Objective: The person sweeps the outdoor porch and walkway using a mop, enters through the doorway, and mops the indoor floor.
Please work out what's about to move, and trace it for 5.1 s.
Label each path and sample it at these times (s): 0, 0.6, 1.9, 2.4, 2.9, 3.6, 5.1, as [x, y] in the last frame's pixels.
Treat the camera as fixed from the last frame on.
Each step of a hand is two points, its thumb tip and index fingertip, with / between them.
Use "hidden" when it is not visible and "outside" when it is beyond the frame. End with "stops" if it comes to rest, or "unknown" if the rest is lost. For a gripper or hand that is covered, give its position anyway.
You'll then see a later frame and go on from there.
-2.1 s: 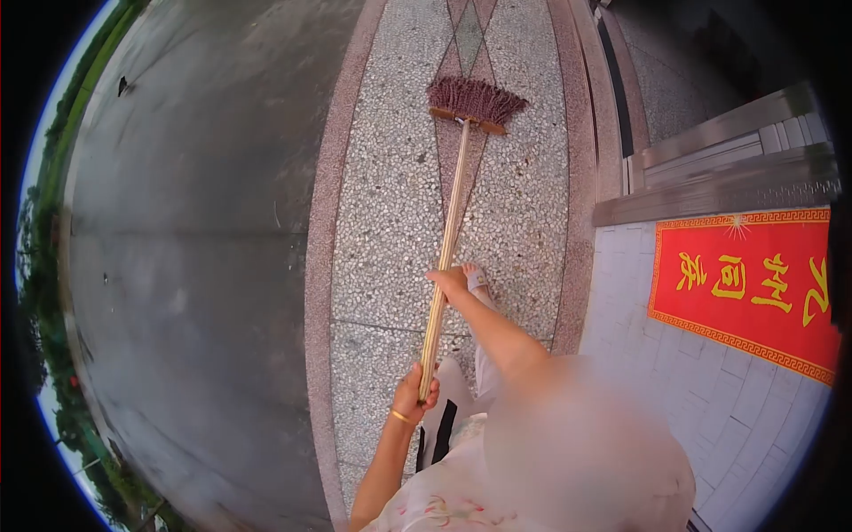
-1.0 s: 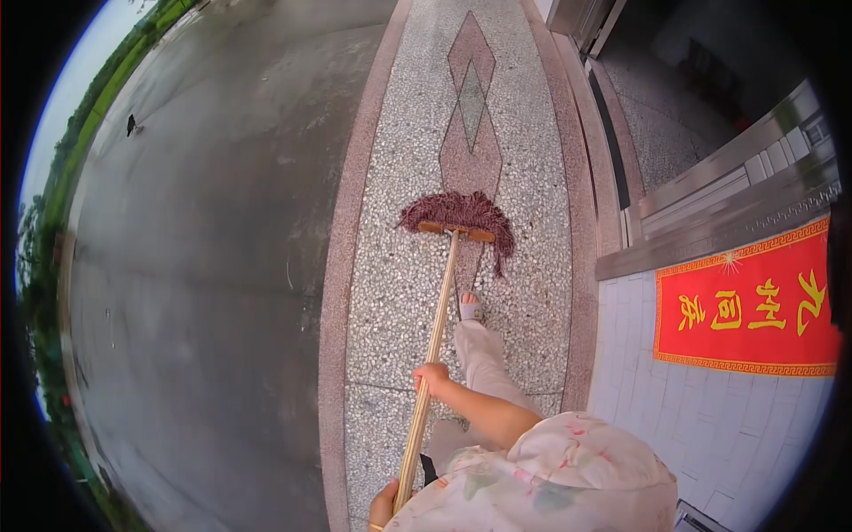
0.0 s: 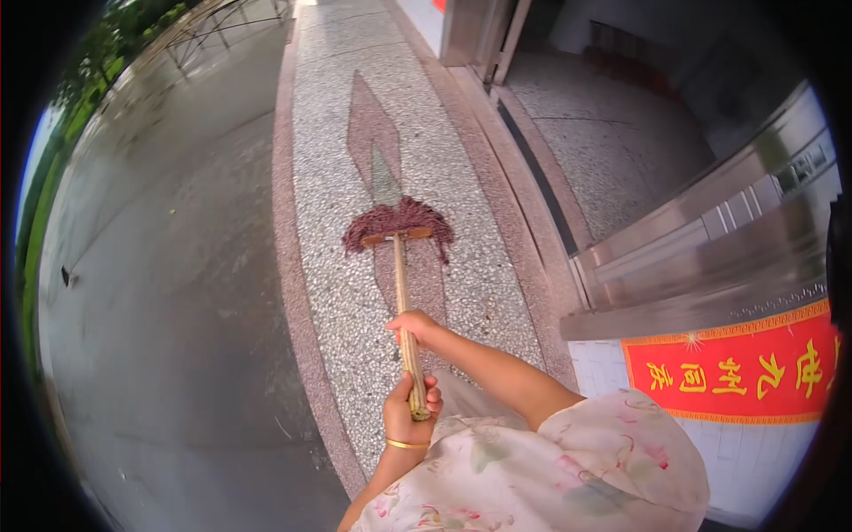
mop with maroon strings and wooden handle: [402, 282] [397, 143] [370, 26] [397, 57] [414, 122] [365, 43] [448, 93]
left hand: [404, 374]/[425, 376] [389, 177]/[403, 183] [354, 41]/[361, 42] [375, 113]/[377, 117] [448, 165]/[445, 170] [386, 67]/[385, 70] [462, 139]/[461, 140]
right hand: [389, 326]/[395, 327] [374, 187]/[379, 191] [353, 44]/[354, 49] [396, 93]/[398, 98] [475, 169]/[484, 170] [381, 60]/[387, 60] [476, 141]/[482, 146]

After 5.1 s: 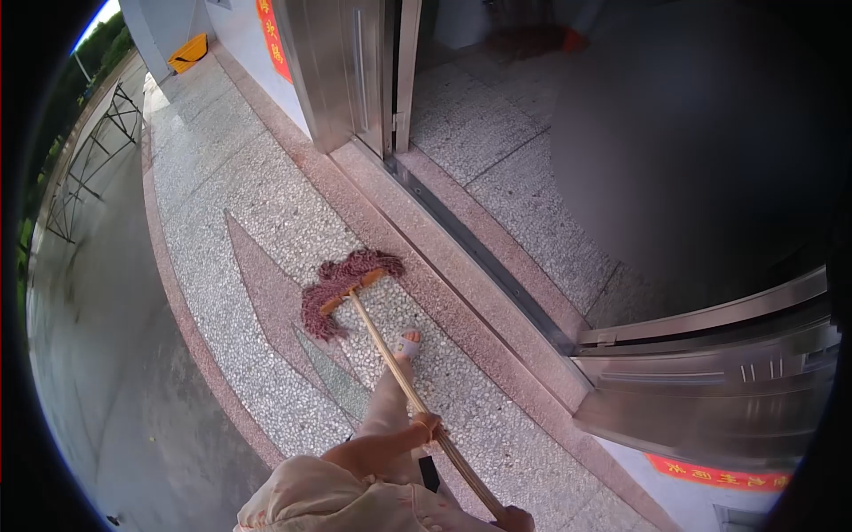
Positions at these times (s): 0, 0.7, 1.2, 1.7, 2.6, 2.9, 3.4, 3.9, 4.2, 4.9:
mop with maroon strings and wooden handle: [381, 346] [429, 247] [495, 334] [549, 406] [464, 245] [542, 262] [626, 305] [643, 227] [650, 166] [675, 173]
left hand: [439, 418]/[437, 417] [451, 303]/[451, 304] unknown
right hand: [495, 520]/[502, 514] [522, 393]/[527, 385] unknown

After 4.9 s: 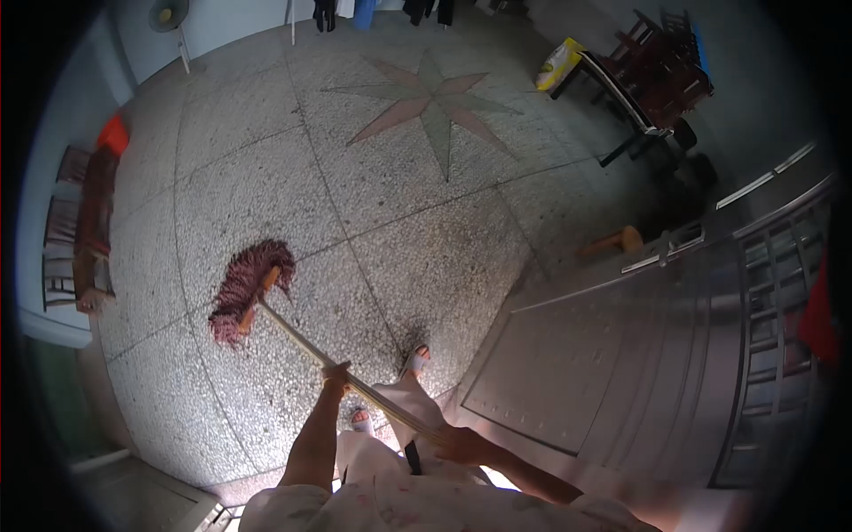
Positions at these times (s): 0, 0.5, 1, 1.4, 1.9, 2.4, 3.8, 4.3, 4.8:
mop with maroon strings and wooden handle: [298, 339] [328, 267] [341, 194] [396, 156] [391, 151] [386, 147] [370, 73] [337, 63] [243, 91]
left hand: [348, 361]/[346, 368] [377, 285]/[377, 291] [389, 208]/[388, 213] [435, 163]/[433, 169] unknown
right hand: [437, 453]/[440, 437] [497, 264]/[492, 259] [479, 126]/[475, 126] [509, 77]/[505, 78] unknown

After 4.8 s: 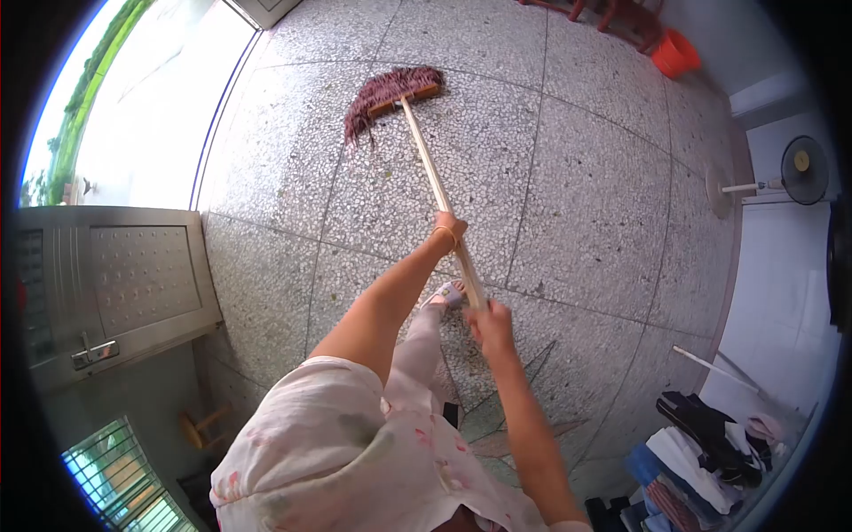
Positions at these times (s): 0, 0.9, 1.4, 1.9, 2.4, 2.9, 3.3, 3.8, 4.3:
mop with maroon strings and wooden handle: [427, 162] [545, 403] [584, 420] [681, 273] [720, 230] [737, 257] [736, 179] [730, 129] [732, 111]
left hand: [464, 231]/[451, 222] [531, 492]/[536, 481] [535, 508]/[539, 503] [645, 338]/[650, 326] [711, 285]/[699, 277] [740, 309]/[737, 310] [741, 226]/[741, 228] [752, 172]/[751, 173] [761, 154]/[759, 155]
right hand: [469, 315]/[475, 316] outside outside [686, 401]/[685, 392] [734, 350]/[732, 338] [772, 365]/[770, 358] [791, 277]/[785, 267] [800, 216]/[794, 206] [803, 161]/[798, 156]

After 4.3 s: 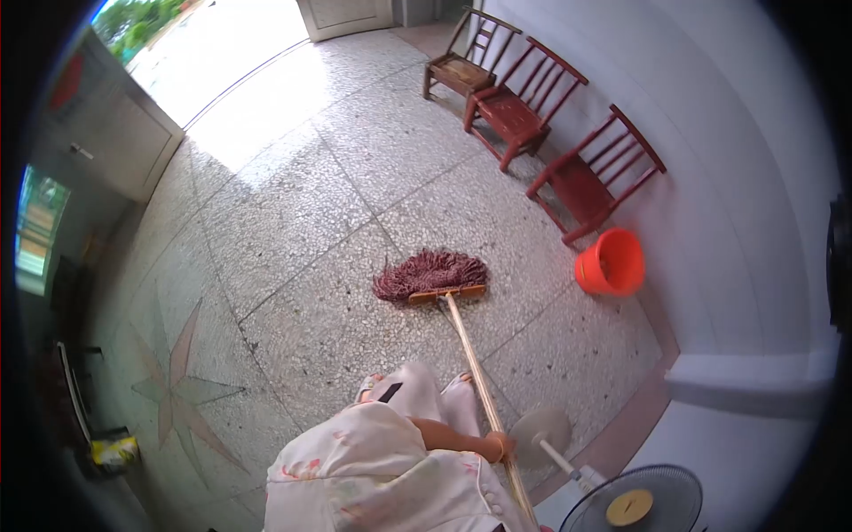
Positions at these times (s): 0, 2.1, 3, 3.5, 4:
mop with maroon strings and wooden handle: [470, 354] [520, 213] [334, 166] [298, 177] [267, 187]
left hand: [514, 445]/[511, 445] [596, 239]/[595, 241] [398, 186]/[399, 190] unknown
right hand: [525, 529]/[535, 511] [696, 234]/[682, 226] [471, 177]/[457, 170] unknown

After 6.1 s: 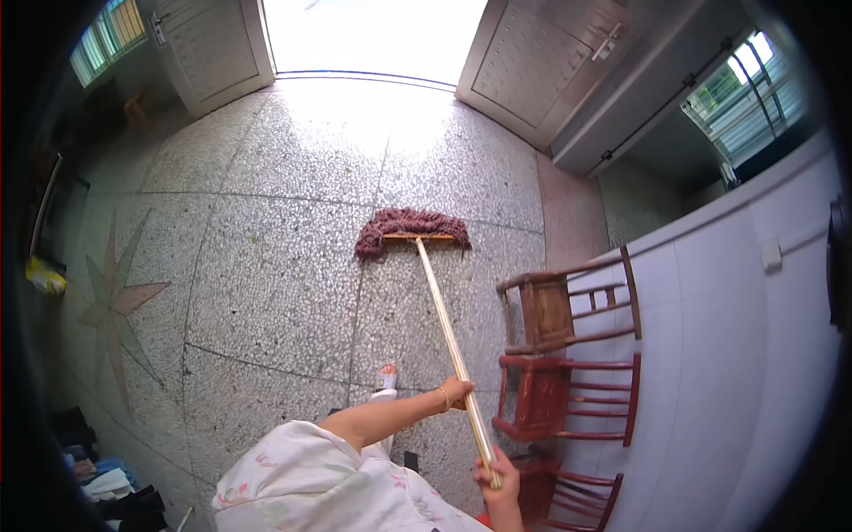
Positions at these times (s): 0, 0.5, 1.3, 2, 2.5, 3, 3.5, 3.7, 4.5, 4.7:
mop with maroon strings and wooden handle: [441, 309] [400, 194] [445, 86] [396, 203] [360, 320] [290, 207] [239, 139] [213, 163] [115, 325] [112, 305]
left hand: [473, 385]/[471, 391] [368, 290]/[387, 291] [456, 121]/[462, 123] [413, 351]/[421, 348] [399, 468]/[403, 461] [286, 357]/[295, 354] [211, 184]/[219, 179] [165, 232]/[173, 227] [81, 428]/[85, 433] [71, 408]/[75, 413]
right hand: [494, 465]/[486, 450] [381, 293]/[380, 300] [442, 126]/[444, 130] [393, 266]/[395, 272] [401, 403]/[403, 405] [309, 268]/[309, 270] [259, 164]/[264, 168] [238, 190]/[243, 194] [125, 381]/[126, 382] [110, 359]/[112, 360]

